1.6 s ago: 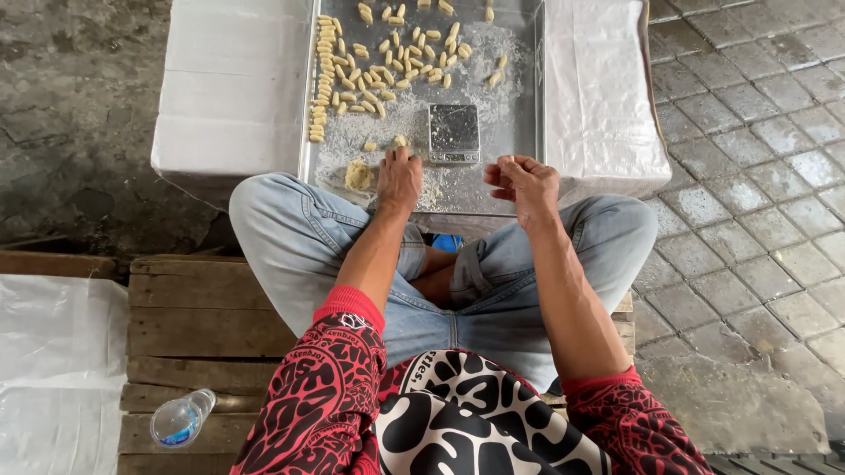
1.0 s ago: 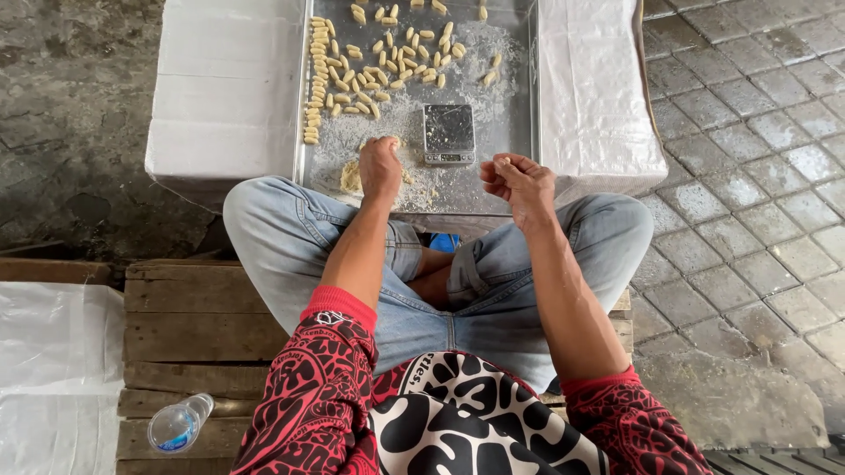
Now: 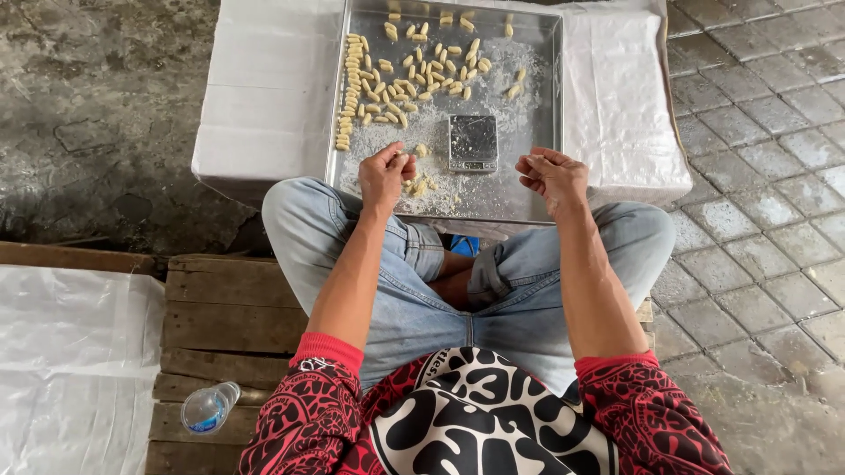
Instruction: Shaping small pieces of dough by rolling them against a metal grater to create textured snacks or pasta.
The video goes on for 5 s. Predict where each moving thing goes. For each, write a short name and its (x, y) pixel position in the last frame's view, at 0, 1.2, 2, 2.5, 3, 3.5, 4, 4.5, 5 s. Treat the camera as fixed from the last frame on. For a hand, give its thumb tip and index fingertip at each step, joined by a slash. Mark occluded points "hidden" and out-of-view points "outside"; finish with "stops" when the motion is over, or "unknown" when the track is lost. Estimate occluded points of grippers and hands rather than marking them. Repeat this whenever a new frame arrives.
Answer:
small rolled dough piece: (533, 157) (538, 157) (525, 165) (531, 157) (530, 154) (498, 172) (482, 145) (483, 133) (489, 138)
small rolled dough piece: (404, 156) (407, 159) (412, 158) (410, 156) (418, 158) (436, 168) (452, 143) (444, 133) (438, 125)
left hand: (404, 155)/(401, 143) (407, 158)/(405, 152) (411, 156)/(411, 156) (409, 155)/(410, 153) (418, 156)/(419, 163) (435, 167)/(439, 168) (454, 145)/(453, 146) (447, 139)/(444, 139) (441, 138)/(441, 136)
right hand: (532, 156)/(537, 152) (540, 154)/(541, 151) (526, 158)/(529, 161) (531, 152)/(529, 155) (529, 150)/(528, 162) (496, 170)/(494, 174) (479, 145)/(481, 147) (481, 133)/(481, 130) (485, 136)/(486, 135)

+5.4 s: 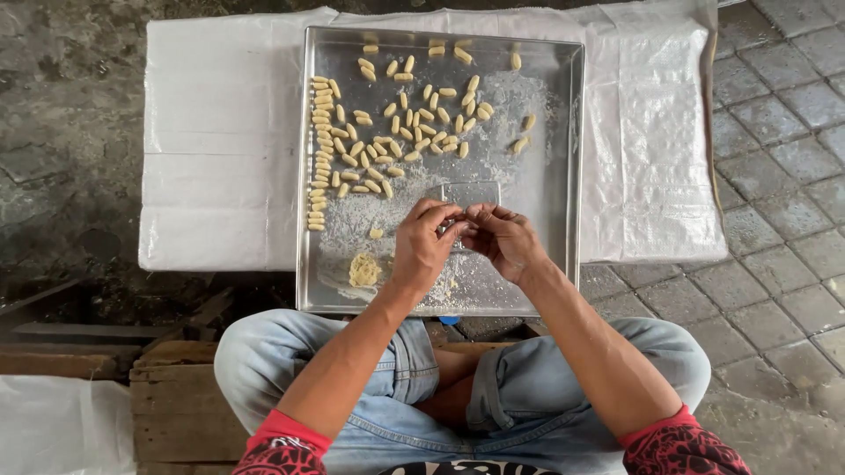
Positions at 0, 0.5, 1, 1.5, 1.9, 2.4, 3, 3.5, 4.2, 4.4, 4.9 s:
small rolled dough piece: (473, 219) (470, 212) (477, 216) (477, 213) (480, 205) (488, 202) (504, 192) (510, 202) (489, 167) (507, 168) (507, 168)
small rough dough lump: (403, 235) (403, 235) (403, 235) (403, 235) (403, 235) (403, 235) (403, 235) (403, 235) (423, 233) (442, 231) (457, 232)
left hand: (469, 225)/(462, 211) (462, 213)/(459, 203) (471, 218)/(465, 208) (471, 220)/(473, 210) (472, 218)/(486, 197) (455, 204)/(462, 182) (375, 210)/(384, 200) (381, 239)/(377, 229) (419, 236)/(425, 226) (441, 236)/(445, 222) (455, 238)/(458, 224)
right hand: (474, 210)/(474, 213) (470, 212)/(469, 210) (480, 216)/(474, 220) (477, 211)/(473, 223) (482, 209)/(477, 215) (483, 205)/(484, 200) (506, 190)/(497, 189) (500, 201)/(502, 197) (498, 206)/(506, 187) (459, 231)/(462, 216) (460, 230)/(466, 225)

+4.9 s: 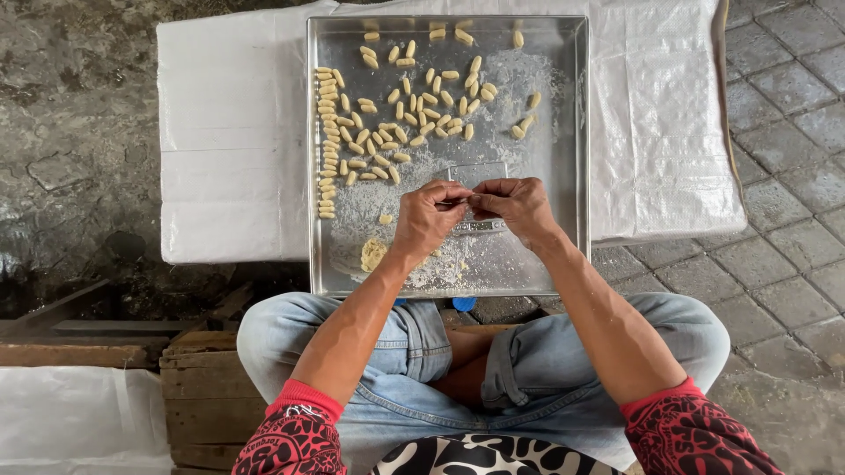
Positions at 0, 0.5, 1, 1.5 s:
left hand: (468, 206)/(470, 192) (446, 205)/(450, 193) (428, 211)/(432, 202) (450, 207)/(455, 194)
right hand: (472, 198)/(479, 194) (482, 193)/(485, 189) (492, 201)/(487, 185) (471, 202)/(470, 199)

